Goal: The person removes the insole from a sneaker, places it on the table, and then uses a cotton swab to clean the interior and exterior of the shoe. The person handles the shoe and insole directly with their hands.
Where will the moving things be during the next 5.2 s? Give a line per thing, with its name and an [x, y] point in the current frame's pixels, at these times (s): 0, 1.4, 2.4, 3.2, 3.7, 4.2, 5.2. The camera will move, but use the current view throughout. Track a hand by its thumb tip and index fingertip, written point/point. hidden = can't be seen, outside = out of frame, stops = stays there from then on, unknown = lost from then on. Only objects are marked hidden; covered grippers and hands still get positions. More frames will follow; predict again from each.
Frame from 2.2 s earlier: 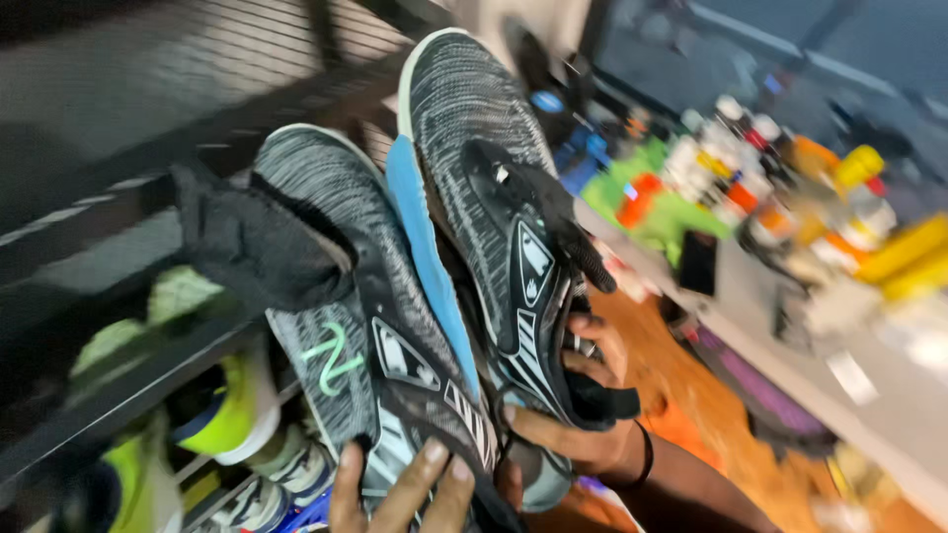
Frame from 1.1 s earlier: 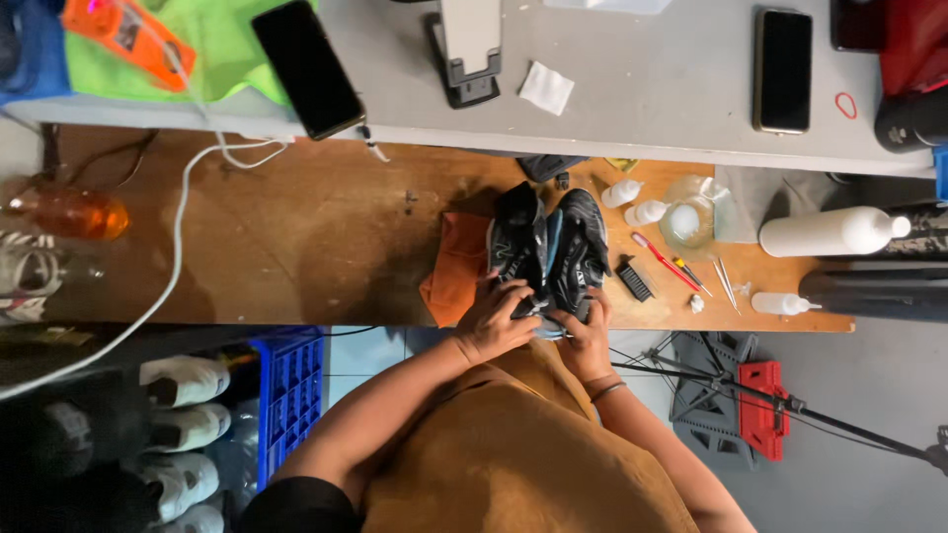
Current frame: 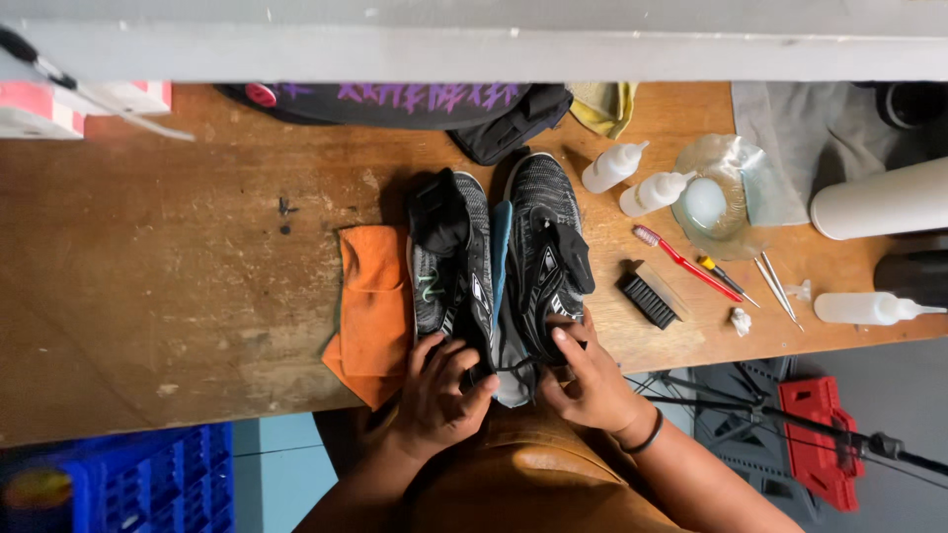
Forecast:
black-grey knit sneaker: [450, 266] [455, 338] [428, 329] [408, 398] stops
black-grey knit sneaker: [545, 252] [551, 273] [559, 311] [564, 352] stops
blue and grey insole: [502, 289] [489, 438] [489, 438] [489, 438] [489, 438] [482, 426] [446, 329]
blue and grey insole: hidden hidden [515, 360] [502, 317] [477, 307] [450, 279] [391, 235]
orange cloth: [372, 314] [368, 354] [269, 462] stops
black shoelaces: [511, 366] hidden [526, 411] [526, 411] [534, 389] [649, 386] [522, 473]
left hand: [480, 382]/[493, 390] [394, 293]/[392, 285] [468, 362]/[458, 330] [397, 361]/[435, 336] [482, 312]/[489, 311] [441, 299]/[447, 264] [399, 264]/[385, 270]
right hand: [549, 378]/[556, 340] [507, 368]/[445, 346] [553, 348]/[545, 339] [543, 366]/[543, 354] [542, 353]/[549, 345] [756, 376]/[772, 360] [512, 328]/[505, 328]

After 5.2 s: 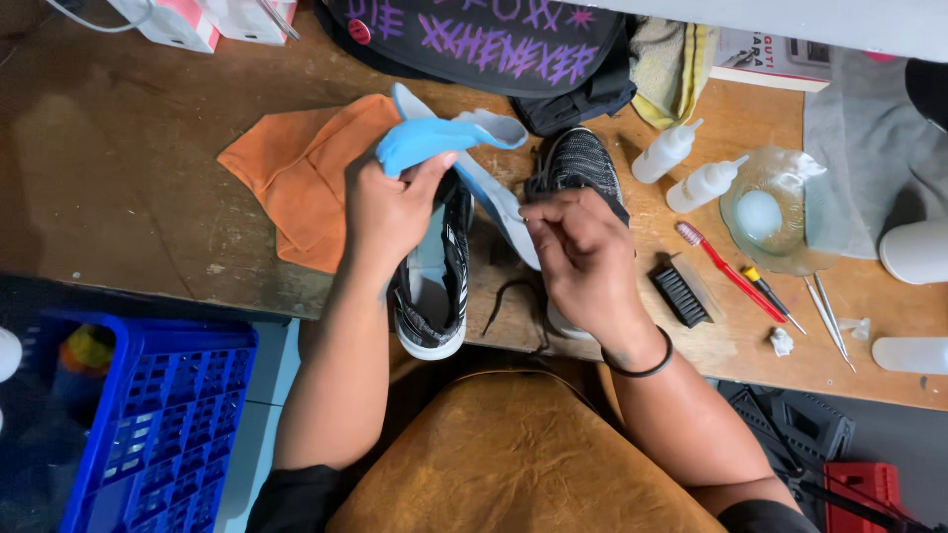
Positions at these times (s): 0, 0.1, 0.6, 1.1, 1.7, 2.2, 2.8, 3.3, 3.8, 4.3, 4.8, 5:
black-grey knit sneaker: [434, 259] [434, 259] [434, 259] [434, 259] [434, 259] [434, 259] [434, 259] [434, 259] [434, 259] [431, 255] [471, 257] [470, 251]
blue and grey insole: [474, 178] [447, 155] [320, 145] [323, 176] [459, 250] [531, 241] [559, 242] [485, 250] [479, 254] [525, 285] [508, 318] [511, 297]
blue and grey insole: [444, 139] [416, 132] [325, 143] [300, 143] [439, 210] [314, 165] [397, 170] [391, 138] [391, 138] [389, 173] [401, 197] [404, 192]
black shoelaces: [515, 289] [515, 255] [495, 194] [490, 174] stops
left hand: [446, 165]/[432, 172] [420, 153]/[406, 146] [324, 199]/[306, 202] [277, 225]/[259, 222] [370, 256]/[360, 235] [315, 193]/[303, 177] [367, 239]/[396, 189] [416, 172]/[428, 176] [425, 183]/[429, 198] [436, 273]/[396, 236] [452, 283]/[421, 233] [462, 283]/[444, 235]
right hand: [536, 227]/[530, 222] [543, 199]/[537, 199] [499, 281]/[486, 265] [498, 244]/[491, 172] [500, 292]/[482, 259] [561, 326]/[532, 238] [570, 320]/[564, 237] [554, 352]/[538, 294] [558, 338]/[560, 262] [567, 309]/[514, 300] [512, 347]/[535, 357] [506, 322]/[530, 316]

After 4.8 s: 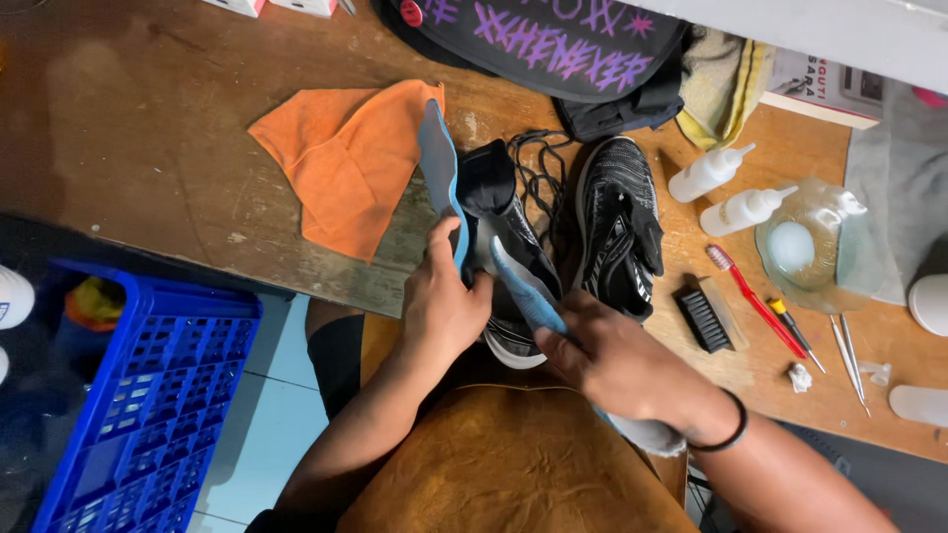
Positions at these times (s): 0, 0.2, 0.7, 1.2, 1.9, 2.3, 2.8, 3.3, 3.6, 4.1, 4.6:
black-grey knit sneaker: [507, 255] [509, 248] [495, 241] [501, 237] [492, 230] [490, 228] [490, 230] [455, 208] stops
black-grey knit sneaker: [615, 230] [615, 230] [615, 230] [615, 230] [615, 230] [615, 230] [615, 230] [623, 240] [613, 241] [546, 227] [556, 238]
blue and grey insole: [551, 323] [551, 301] [527, 328] [510, 283] [488, 222] [484, 217] [484, 214] [458, 217] stops
blue and grey insole: [443, 185] [448, 181] [428, 179] [431, 171] [429, 158] [429, 161] [422, 167] [391, 135] [474, 139] [624, 273] [655, 273]
left hand: [482, 279]/[456, 224] [494, 280]/[482, 229] [473, 270]/[467, 227] [470, 261]/[477, 224] [463, 252]/[475, 231] [463, 251]/[477, 239] [459, 249]/[474, 238] [419, 198]/[420, 178] [494, 268]/[531, 265] [623, 392]/[670, 430] [557, 280]/[561, 270]
right hand: [541, 352]/[561, 364] [534, 325]/[558, 322] [486, 252]/[498, 252] [474, 251]/[485, 247] [508, 278]/[514, 273] [497, 279]/[510, 279] [473, 282]/[481, 284] [599, 355]/[611, 313] [583, 318]/[590, 314] [657, 255]/[649, 236] [648, 281]/[701, 226]

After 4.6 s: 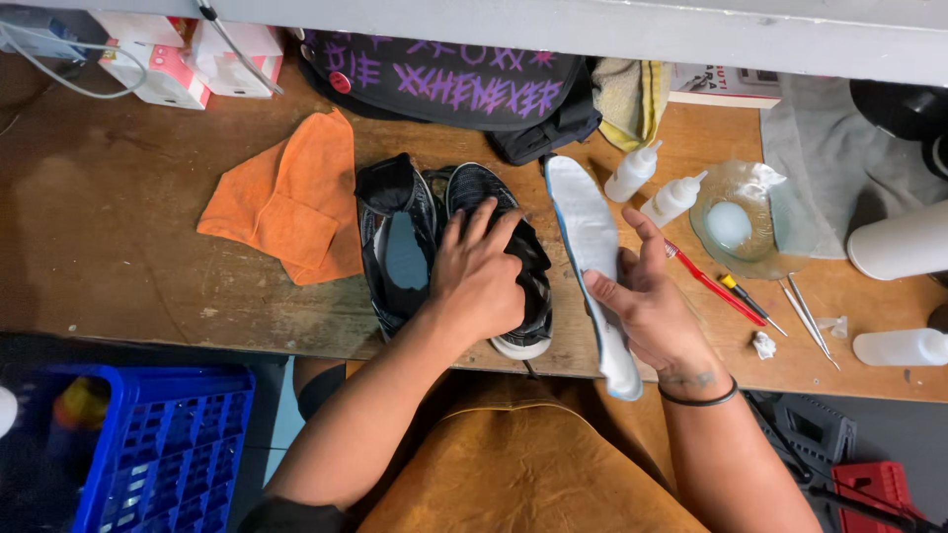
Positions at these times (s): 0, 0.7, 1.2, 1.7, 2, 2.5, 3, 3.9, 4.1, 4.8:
black-grey knit sneaker: [501, 259] [501, 262] [516, 268] [517, 271] [518, 273] [514, 269] stops
blue and grey insole: [592, 274] [591, 299] [573, 310] [561, 347] [555, 333] hidden hidden [506, 254] stops
left hand: [507, 297]/[511, 288] [495, 278]/[510, 229] [501, 273]/[514, 217] [499, 290]/[529, 224] [497, 292]/[528, 225] [485, 288]/[518, 218] [486, 282]/[513, 213] [488, 275]/[497, 210] stops
right hand: [587, 283]/[625, 223] [601, 330]/[563, 315] [592, 318]/[582, 318] [533, 292]/[541, 285] [525, 275]/[533, 283] [504, 262]/[514, 269] [503, 274]/[518, 278] [539, 312]/[532, 312] [527, 315]/[523, 314] [524, 313]/[526, 311]

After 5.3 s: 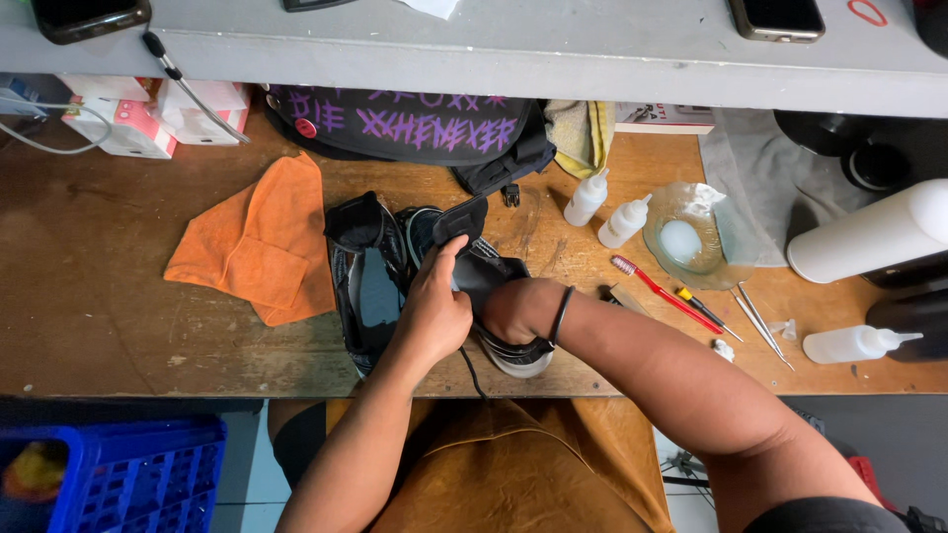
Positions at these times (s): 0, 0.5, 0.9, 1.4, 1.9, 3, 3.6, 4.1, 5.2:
black-grey knit sneaker: [367, 281] [367, 281] [367, 281] [367, 281] [369, 294] [311, 276] stops
black-grey knit sneaker: [481, 290] [479, 292] [480, 289] [479, 289] [476, 272] [491, 286] [462, 278] [461, 296] [495, 300]
blue and grey insole: [477, 278] [494, 303] [497, 314] hidden hidden hidden hidden hidden hidden
left hand: [455, 299]/[468, 240] [467, 297]/[473, 257] [473, 325]/[481, 309] [455, 321]/[473, 299] [386, 303]/[379, 285] [314, 283]/[303, 262] [465, 338]/[482, 334] [422, 312]/[432, 298] [445, 298]/[457, 274]
right hand: [499, 340]/[506, 337] [509, 293]/[503, 284] [536, 288]/[537, 276] [526, 282]/[528, 272] [535, 274]/[533, 268] [550, 301]/[547, 296] [478, 357]/[477, 339] [536, 297]/[529, 274] [521, 332]/[531, 266]

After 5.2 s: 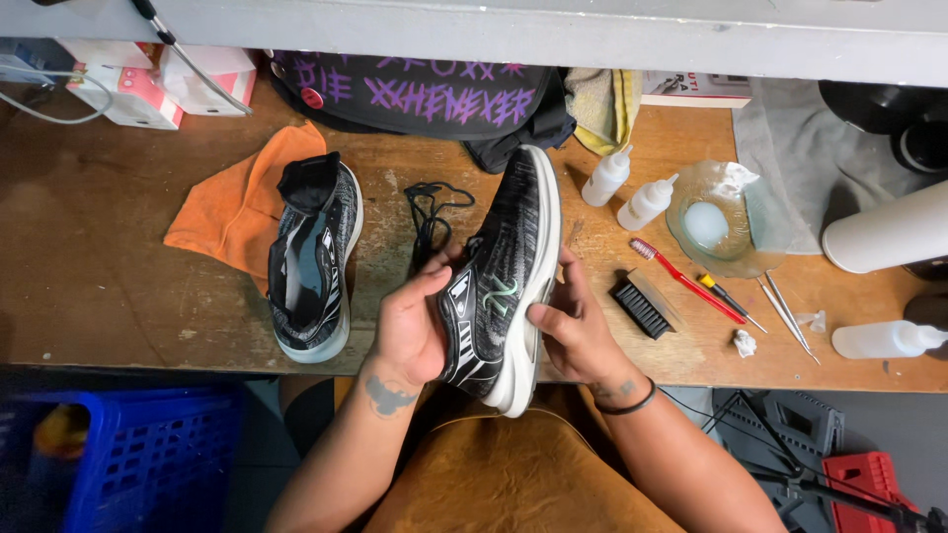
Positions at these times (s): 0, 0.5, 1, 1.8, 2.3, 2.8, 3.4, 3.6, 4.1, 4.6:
black-grey knit sneaker: [504, 281] [500, 272] [500, 271] [464, 265] [454, 269] [459, 265] [459, 268] stops
small white squeeze bottle: [884, 341] [884, 341] [884, 341] [906, 337] [702, 276] [595, 251] stops
white cotton wad: [744, 343] [744, 343] [744, 343] [744, 343] [744, 343] [744, 343] [756, 331] [734, 315] [676, 273] [610, 225]
left hand: [451, 279]/[464, 254] [441, 236]/[438, 241] [492, 297]/[485, 316] [482, 273]/[493, 252] [454, 264]/[454, 240] [397, 248]/[409, 239] [383, 246]/[378, 242] [375, 244]/[404, 264] [401, 246]/[416, 262] [401, 248]/[414, 263]
right hand: [530, 316]/[544, 246] [520, 296]/[539, 259] [520, 298]/[531, 265] [865, 330]/[941, 346] [686, 293]/[731, 268] [594, 273]/[635, 232] [751, 333]/[750, 323] [650, 296]/[649, 287] [680, 265]/[678, 259] [615, 240]/[605, 242]

